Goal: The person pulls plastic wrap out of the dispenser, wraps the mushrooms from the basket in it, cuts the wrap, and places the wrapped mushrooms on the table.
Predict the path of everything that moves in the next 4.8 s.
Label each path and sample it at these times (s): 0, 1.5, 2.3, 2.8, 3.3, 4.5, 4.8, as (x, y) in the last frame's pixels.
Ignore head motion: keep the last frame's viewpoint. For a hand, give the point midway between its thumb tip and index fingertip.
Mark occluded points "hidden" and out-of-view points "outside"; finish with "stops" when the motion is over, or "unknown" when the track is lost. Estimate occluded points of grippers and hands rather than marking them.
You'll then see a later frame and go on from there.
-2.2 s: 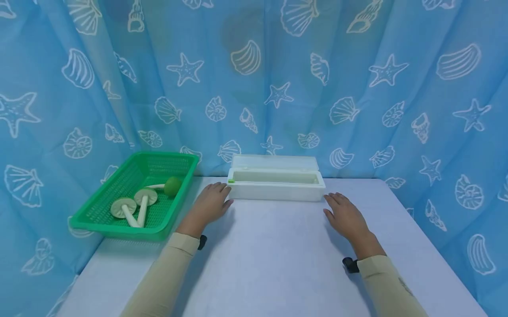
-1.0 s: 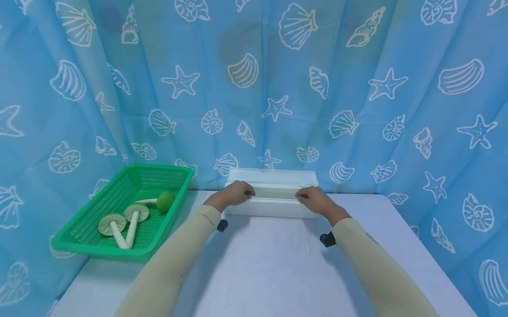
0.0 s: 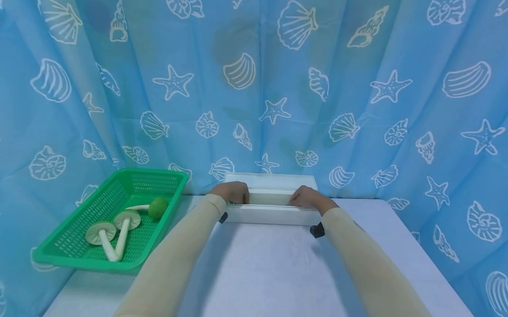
clear plastic wrap: (270, 200) (268, 200) (265, 200) (262, 200) (259, 200) (269, 199) (271, 198)
left hand: (250, 203) (252, 197) (248, 202) (249, 197) (250, 195) (242, 195) (242, 197)
right hand: (291, 202) (286, 203) (286, 201) (278, 199) (279, 199) (303, 198) (305, 195)

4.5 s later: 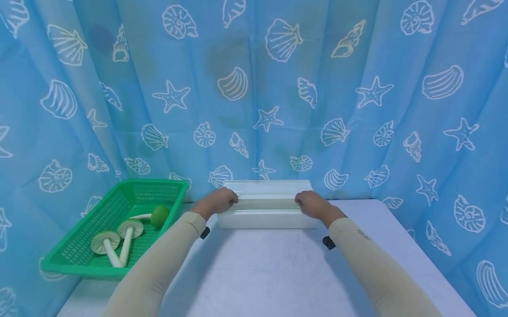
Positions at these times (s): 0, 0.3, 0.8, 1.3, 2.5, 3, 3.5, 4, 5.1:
left hand: (241, 200) (240, 202) (238, 198) (243, 202) (236, 195) (236, 193) stops
right hand: (299, 200) (301, 197) (301, 193) (301, 195) (301, 194) (301, 194) (302, 196) (299, 187) (307, 192)

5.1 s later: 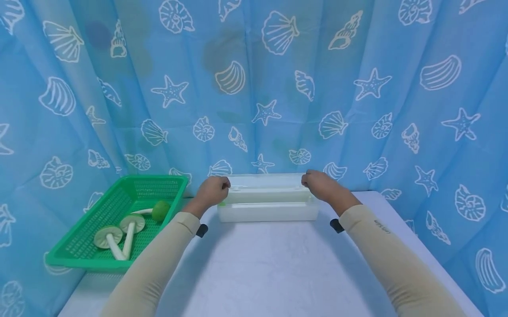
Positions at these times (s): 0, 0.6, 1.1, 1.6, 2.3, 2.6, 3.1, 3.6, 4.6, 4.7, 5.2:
clear plastic wrap: (266, 191) (266, 192) (268, 191) (268, 190) (268, 189) (268, 187) (269, 184) (270, 185) (268, 183) (269, 182) (268, 179)
left hand: (233, 186) (232, 187) (237, 186) (234, 183) (233, 182) (232, 178) (233, 172) (236, 172) (232, 168) (231, 166) (229, 160)
right hand: (306, 185) (303, 185) (303, 183) (309, 184) (311, 178) (311, 173) (312, 172) (314, 173) (311, 168) (312, 164) (311, 157)

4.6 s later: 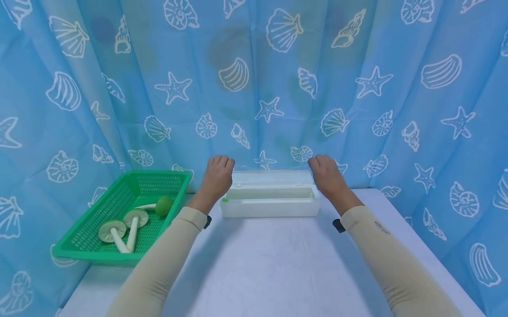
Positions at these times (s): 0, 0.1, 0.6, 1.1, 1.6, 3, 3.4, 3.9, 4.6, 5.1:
clear plastic wrap: (271, 180) (271, 178) (271, 175) (271, 172) (271, 169) (272, 163) (272, 164) (273, 162) (272, 160) (275, 165)
left hand: (235, 164) (234, 162) (232, 157) (232, 153) (234, 146) (231, 135) (232, 141) (231, 136) (228, 131) (231, 137)
right hand: (313, 165) (314, 161) (313, 154) (315, 150) (318, 146) (323, 133) (320, 134) (325, 129) (327, 127) (334, 136)

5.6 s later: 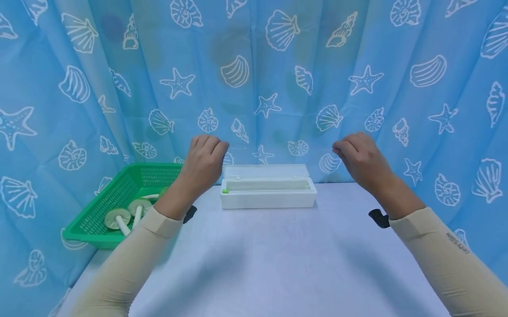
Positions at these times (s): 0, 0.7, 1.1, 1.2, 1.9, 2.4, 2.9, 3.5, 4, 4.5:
clear plastic wrap: (275, 167) (273, 203) (273, 230) (273, 233) (274, 235) (273, 237) stops
left hand: (232, 149) (228, 221) (233, 266) (233, 270) (235, 276) (240, 273) (227, 195) (225, 190) stops
right hand: (334, 150) (333, 222) (325, 264) (325, 267) (322, 276) (319, 269) (324, 194) (317, 187) stops

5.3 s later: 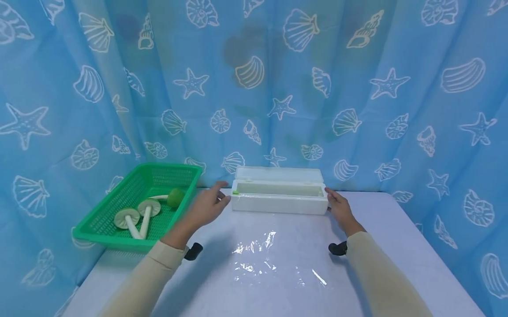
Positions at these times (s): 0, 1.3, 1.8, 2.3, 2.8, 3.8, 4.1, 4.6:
green-capped mushroom with white stem: (148, 215) (150, 213) (150, 211) (155, 187) (184, 175) (249, 209) (266, 223) (288, 244)
left hand: (233, 188) (159, 210) (159, 212) (163, 187) (189, 177) (246, 214) (257, 224) (278, 242)

